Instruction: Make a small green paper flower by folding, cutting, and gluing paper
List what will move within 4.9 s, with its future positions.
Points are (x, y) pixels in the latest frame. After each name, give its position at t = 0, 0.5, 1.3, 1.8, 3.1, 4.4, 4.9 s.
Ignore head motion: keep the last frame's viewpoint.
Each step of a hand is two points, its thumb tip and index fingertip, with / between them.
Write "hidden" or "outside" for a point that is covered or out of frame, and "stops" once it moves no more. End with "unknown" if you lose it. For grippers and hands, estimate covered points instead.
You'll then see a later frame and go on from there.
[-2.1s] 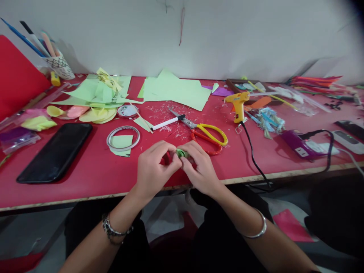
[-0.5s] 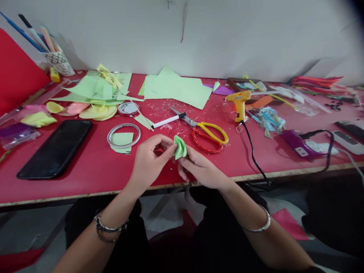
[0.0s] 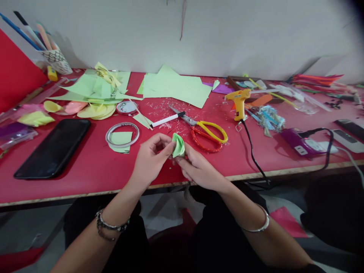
rolled green paper cone: (178, 146) (177, 148) (167, 139) (177, 141) (180, 139) stops
green paper flower with pointed petals: hidden hidden (184, 150) (173, 147) (180, 153) (176, 158) (174, 153)
left hand: (176, 143)/(174, 147) (174, 146)/(172, 146) (170, 140)/(170, 136) (176, 149)/(176, 133) (178, 160)/(180, 153) (172, 161)/(172, 160) (172, 160)/(169, 161)
right hand: (177, 159)/(172, 153) (182, 156)/(174, 160) (178, 152)/(174, 142) (184, 150)/(182, 132) (185, 156)/(185, 156) (186, 155)/(187, 150) (178, 160)/(180, 159)

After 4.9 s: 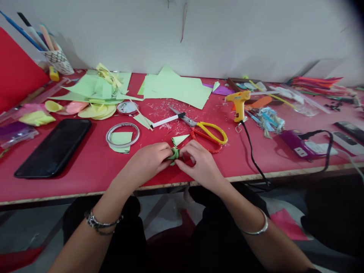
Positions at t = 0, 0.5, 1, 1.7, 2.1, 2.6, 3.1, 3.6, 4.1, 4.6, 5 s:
left hand: (172, 160)/(169, 161) (171, 159)/(167, 161) (169, 159)/(168, 160) (168, 157)/(176, 148) (160, 155)/(178, 139) (159, 155)/(178, 139) (160, 155)/(178, 140) (164, 159)/(181, 142) (171, 160)/(178, 147) (170, 158)/(172, 151) (168, 156)/(162, 151)
right hand: (177, 161)/(180, 159) (176, 164)/(176, 155) (183, 160)/(184, 165) (177, 166)/(186, 168) (177, 165)/(185, 168) (181, 156)/(184, 158) (179, 164)/(176, 160) (180, 159)/(181, 161) (183, 159)/(186, 164) (189, 157)/(193, 162) (194, 148)/(193, 150)

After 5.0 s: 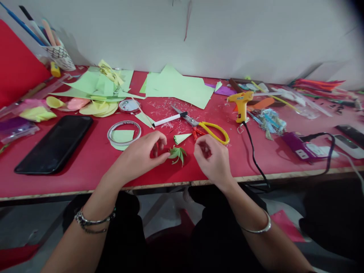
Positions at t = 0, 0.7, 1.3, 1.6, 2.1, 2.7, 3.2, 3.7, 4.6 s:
green paper flower with pointed petals: (177, 155) (177, 157) (176, 157) (177, 160) (175, 162) (177, 158) (173, 153) stops
left hand: (170, 155)/(164, 150) (170, 158)/(166, 159) (167, 158)/(167, 158) (168, 158)/(167, 159) (167, 159)/(165, 161) (163, 160)/(161, 161) (165, 158)/(161, 159) (167, 158)/(162, 160) (166, 161)/(159, 157)
right hand: (197, 147)/(195, 149) (185, 157)/(189, 162) (186, 153)/(173, 149) (185, 156)/(173, 151) (182, 158)/(181, 158) (190, 153)/(196, 160) (178, 162)/(180, 159) (179, 162)/(178, 158) (188, 150)/(187, 148)

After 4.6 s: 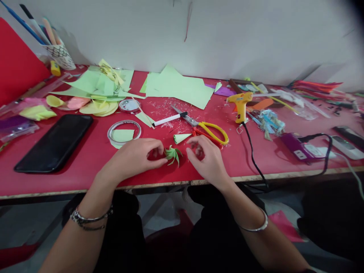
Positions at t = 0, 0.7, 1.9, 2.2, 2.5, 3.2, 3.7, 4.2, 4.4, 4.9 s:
rolled green paper cone: (181, 138) (181, 138) (174, 137) (179, 143) (179, 143) (168, 147) (162, 145) (163, 149) (162, 148) (170, 149)
green paper flower with pointed petals: (173, 155) (181, 149) (191, 137) (194, 136) (188, 140) (179, 146) (178, 148) (180, 148) (180, 144) (183, 147)
left hand: (166, 160)/(159, 157) (162, 150)/(163, 135) (184, 142)/(178, 141) (184, 148)/(184, 144) (185, 150)/(187, 134) (178, 159)/(176, 128) (174, 153)/(175, 140) (175, 152)/(174, 150) (174, 149)/(173, 149) (179, 151)/(180, 151)
right hand: (188, 150)/(187, 148) (191, 147)/(186, 146) (198, 140)/(198, 138) (199, 140)/(199, 140) (193, 142)/(193, 144) (184, 149)/(180, 148) (182, 152)/(183, 155) (185, 154)/(185, 157) (188, 152)/(189, 141) (188, 153)/(185, 141)

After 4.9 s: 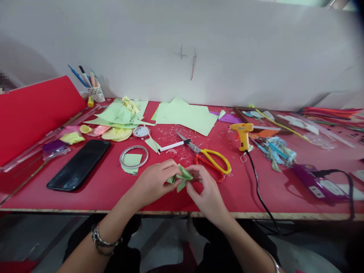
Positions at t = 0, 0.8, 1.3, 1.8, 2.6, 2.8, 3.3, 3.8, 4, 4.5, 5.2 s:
rolled green paper cone: (171, 179) (166, 166) (167, 167) (167, 173) (168, 177) (167, 175) (168, 171) (172, 170) (171, 171) (172, 172) (165, 166)
green paper flower with pointed petals: (184, 177) (174, 181) (174, 179) (180, 172) (179, 177) (180, 174) (187, 171) (185, 171) (184, 171) (183, 171) (182, 168)
left hand: (180, 180)/(180, 179) (178, 167)/(174, 172) (176, 166)/(174, 172) (181, 178)/(181, 162) (184, 180)/(176, 181) (182, 177)/(174, 182) (181, 178)/(181, 167) (175, 174)/(174, 173) (174, 175)/(173, 174) (175, 175)/(173, 172) (174, 169)/(168, 170)
right hand: (188, 182)/(186, 171) (181, 180)/(177, 174) (177, 183)/(177, 174) (187, 173)/(184, 168) (187, 174)/(184, 172) (187, 173)/(184, 170) (189, 169)/(187, 167) (188, 171)/(185, 168) (188, 172)/(183, 168) (188, 173)/(182, 167) (236, 145)/(240, 139)

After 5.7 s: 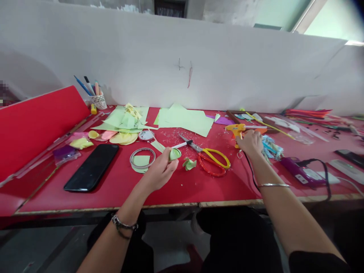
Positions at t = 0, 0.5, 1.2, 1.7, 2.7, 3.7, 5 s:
rolled green paper cone: (175, 154) (172, 150) (168, 150) (172, 152) stops
yellow hot glue gun: (237, 130) (236, 118) (214, 144) (208, 150) (214, 147) stops
left hand: (176, 159)/(172, 163) (173, 155)/(169, 157) (168, 154)/(165, 153) (172, 158)/(170, 158) (175, 158)/(172, 164) (174, 159)/(172, 165) (170, 158)/(166, 160)
right hand: (235, 138)/(242, 136) (229, 132)/(231, 133) (201, 158)/(213, 163) (198, 159)/(206, 161) (206, 160)/(213, 166) (206, 159)/(212, 164) (211, 159)/(215, 162)

